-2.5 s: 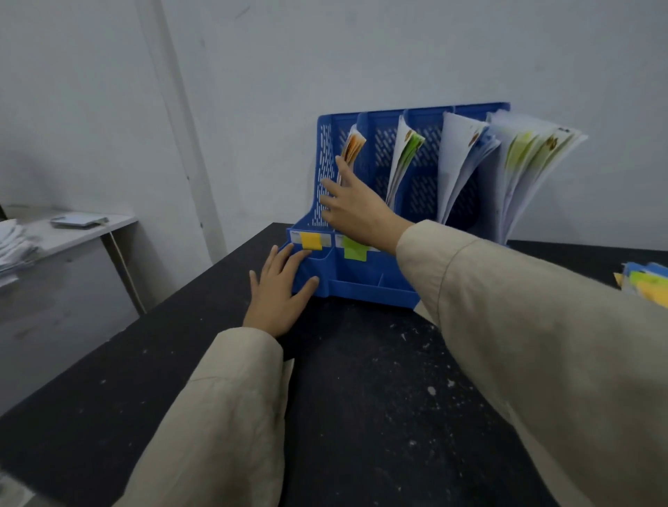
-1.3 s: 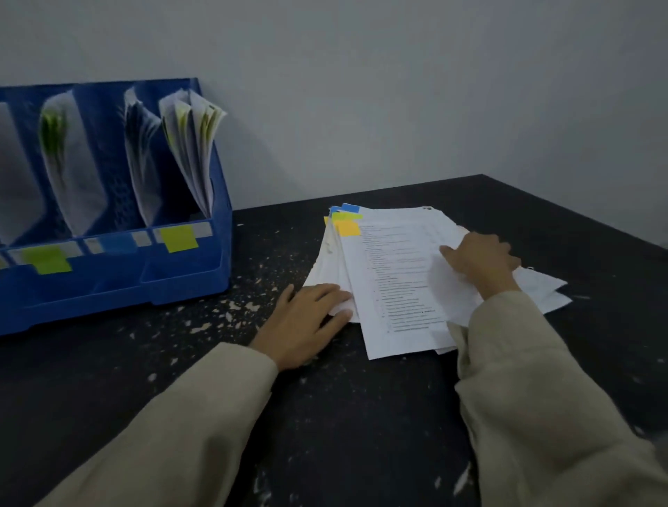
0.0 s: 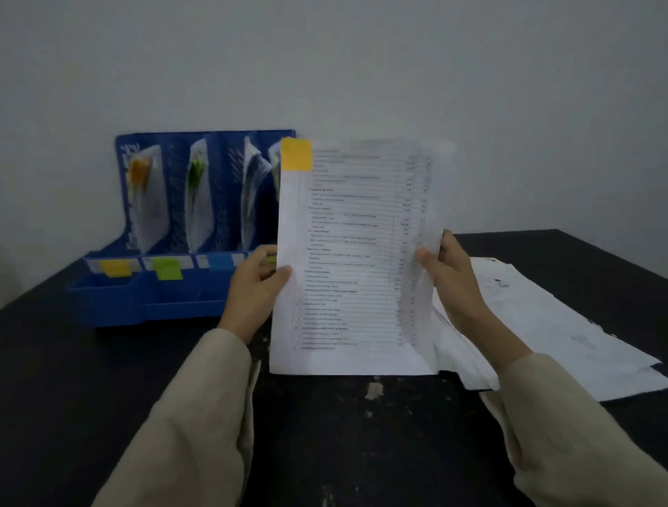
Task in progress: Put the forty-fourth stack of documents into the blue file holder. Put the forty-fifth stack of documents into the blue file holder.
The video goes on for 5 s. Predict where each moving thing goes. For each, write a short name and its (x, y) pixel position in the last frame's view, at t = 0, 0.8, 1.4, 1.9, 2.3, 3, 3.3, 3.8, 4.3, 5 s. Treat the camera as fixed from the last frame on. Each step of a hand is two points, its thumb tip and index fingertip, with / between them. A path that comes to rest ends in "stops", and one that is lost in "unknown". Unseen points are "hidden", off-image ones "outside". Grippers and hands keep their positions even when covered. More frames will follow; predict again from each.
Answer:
printed document with orange sticky note: (360, 257) (66, 224) outside (94, 158) (128, 175) (154, 171) (138, 178) (126, 197) (132, 195) (128, 207)
left hand: (289, 264)/(294, 252) outside outside (46, 170)/(44, 171) (118, 209)/(122, 215) (155, 251)/(147, 245) (116, 268)/(113, 247) (114, 270)/(111, 248) (112, 270)/(113, 248) (121, 253)/(120, 234)
right hand: (418, 246)/(413, 231) (157, 251)/(156, 217) (87, 217)/(115, 186) (101, 196)/(114, 159) (111, 143)/(131, 94) (144, 211)/(145, 211) (134, 217)/(146, 220) (126, 246)/(130, 246) (124, 232)/(134, 238) (189, 244)/(176, 237)

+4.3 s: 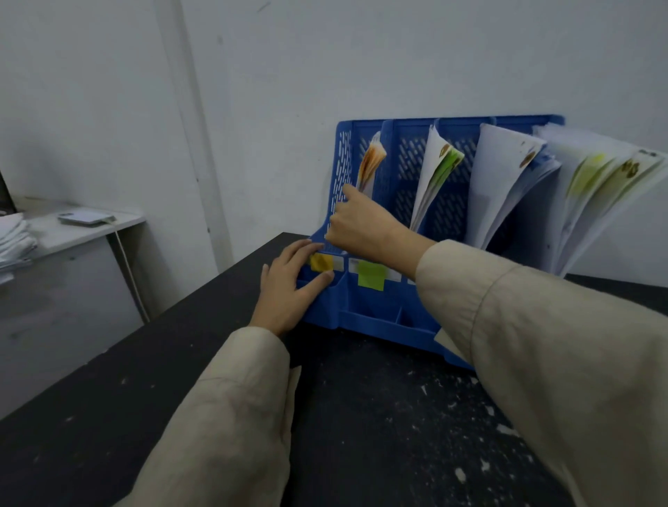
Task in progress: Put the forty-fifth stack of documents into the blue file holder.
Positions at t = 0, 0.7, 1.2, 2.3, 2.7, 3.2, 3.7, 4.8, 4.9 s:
printed document with orange sticky note: (364, 188) (360, 201) hidden hidden hidden hidden hidden hidden hidden
document with yellow sticky note: outside outside outside outside outside outside (473, 181) (644, 78) (614, 83)
left hand: (329, 268)/(327, 242) (349, 254)/(341, 229) outside/(660, 259) outside outside (642, 247)/outside (420, 210)/(468, 153) (584, 160)/(619, 23) (565, 144)/(583, 23)
right hand: (342, 227)/(354, 237) (415, 255)/(401, 244) outside outside outside outside (601, 201)/(596, 197) (555, 236)/(546, 204) (551, 237)/(541, 211)

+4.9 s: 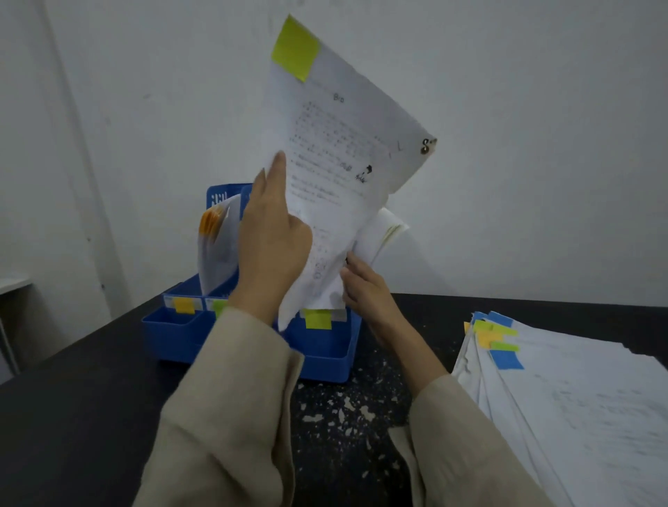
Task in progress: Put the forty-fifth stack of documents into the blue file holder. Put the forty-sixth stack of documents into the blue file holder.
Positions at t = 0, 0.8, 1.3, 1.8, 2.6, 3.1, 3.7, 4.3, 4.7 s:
document with yellow sticky note: (329, 172) (385, 154) (363, 220) (361, 231) (346, 242) (340, 228) (347, 239) (342, 241) (355, 233)
left hand: (282, 212)/(275, 147) (356, 161)/(355, 96) (352, 260)/(359, 215) (366, 301)/(350, 281) (340, 268)/(343, 291) (336, 262)/(339, 262) (332, 276)/(340, 278) (340, 296)/(340, 303) (370, 267)/(359, 237)
right hand: (336, 268)/(340, 250) (344, 269)/(334, 266) (374, 260)/(367, 248) (380, 243)/(378, 232) (364, 255)/(370, 238) (370, 255)/(374, 238) (370, 260)/(371, 243) (369, 262)/(370, 245) (376, 260)/(375, 242)

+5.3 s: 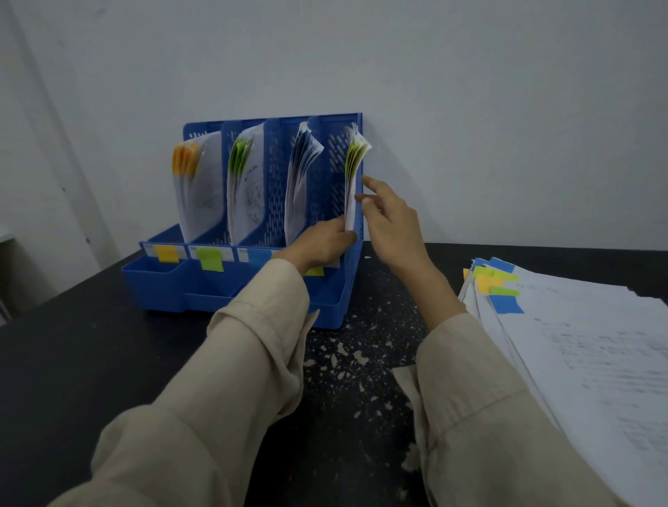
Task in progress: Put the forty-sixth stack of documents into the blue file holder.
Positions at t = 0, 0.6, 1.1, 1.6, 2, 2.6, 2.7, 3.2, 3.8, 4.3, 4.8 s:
document with yellow sticky note: (350, 186) (345, 187) (331, 185) (331, 185) (331, 185) (331, 185) (331, 185) hidden hidden hidden hidden
document with blue sticky note: (593, 364) (593, 364) (593, 364) (593, 364) (593, 364) (653, 381) (642, 366) (505, 231) (220, 164) (155, 168) (215, 127)
left hand: (354, 232)/(354, 236) (343, 231)/(337, 257) (351, 236)/(336, 266) (403, 253)/(404, 236) (513, 368)/(517, 348) (508, 385)/(521, 359) (505, 371)/(517, 348) (424, 239)/(438, 199) (156, 178)/(177, 138) (74, 178)/(93, 123) (160, 64)/(182, 30)
right hand: (367, 195)/(361, 172) (376, 200)/(367, 178) (370, 204)/(360, 183) (446, 216)/(437, 203) (641, 348)/(661, 333) outside outside (630, 235)/(640, 230) (308, 186)/(292, 173) (279, 206)/(298, 180) (281, 207)/(295, 185)

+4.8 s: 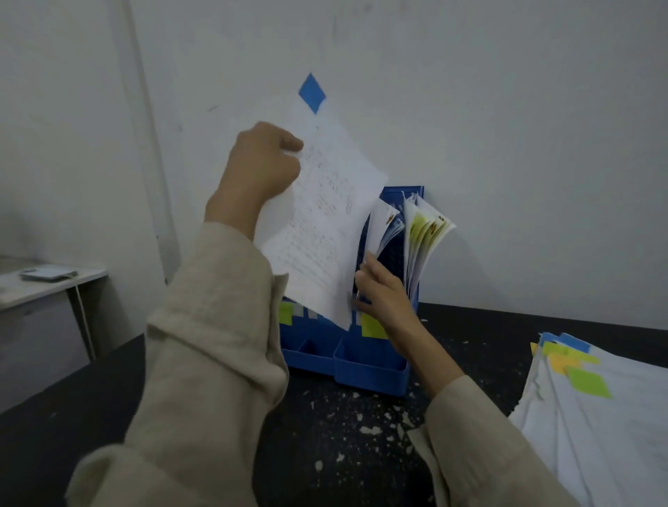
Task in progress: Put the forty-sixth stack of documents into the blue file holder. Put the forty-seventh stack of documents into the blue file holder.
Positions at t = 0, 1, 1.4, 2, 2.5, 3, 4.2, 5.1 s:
document with blue sticky note: (318, 209) (379, 234) (357, 243) (380, 247) (374, 258) (374, 258) (374, 258) hidden
document with green sticky note: (626, 434) (626, 434) (626, 434) (626, 434) (626, 434) (626, 434) outside (381, 252)
left hand: (279, 159)/(296, 133) (353, 274)/(368, 239) (362, 294)/(329, 238) (366, 287)/(362, 269) (361, 283)/(350, 259) (458, 289)/(466, 280) (563, 417)/(582, 399) (340, 247)/(358, 212)
right hand: (356, 272)/(367, 251) (373, 273)/(371, 247) (375, 273)/(375, 248) (392, 267)/(387, 244) (391, 266)/(378, 251) (505, 282)/(496, 286) outside (480, 259)/(471, 255)

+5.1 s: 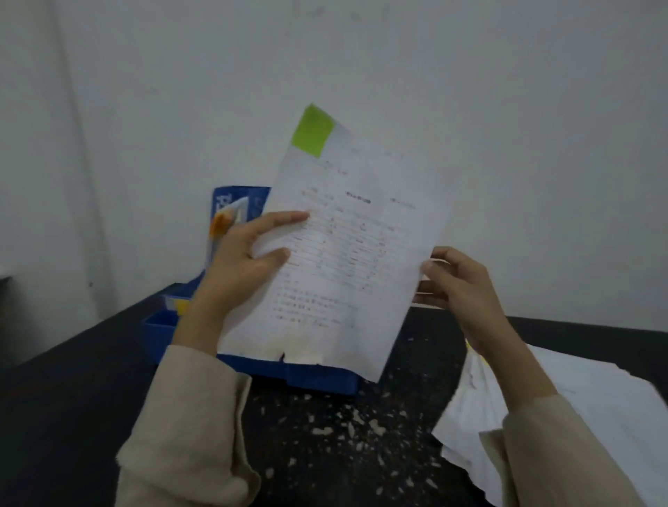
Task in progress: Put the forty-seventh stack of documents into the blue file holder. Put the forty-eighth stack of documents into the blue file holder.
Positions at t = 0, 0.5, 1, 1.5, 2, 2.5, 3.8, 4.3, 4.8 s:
document with green sticky note: (334, 256) (179, 250) (185, 214) (241, 183) (263, 219) (274, 237) (264, 255) stops
left hand: (291, 249)/(310, 214) (113, 255)/(135, 220) (130, 225)/(149, 180) (208, 154)/(223, 116) (238, 245)/(260, 203) (259, 259)/(265, 241) (251, 289)/(245, 304) (253, 277)/(258, 286) (271, 238)/(280, 228)
right hand: (422, 262)/(414, 258) (250, 270)/(233, 265) (257, 278)/(261, 265) (256, 281)/(264, 269) (268, 275)/(269, 266) (266, 278)/(270, 270) (268, 274)/(269, 265) (275, 271)/(272, 263) (300, 273)/(292, 286)

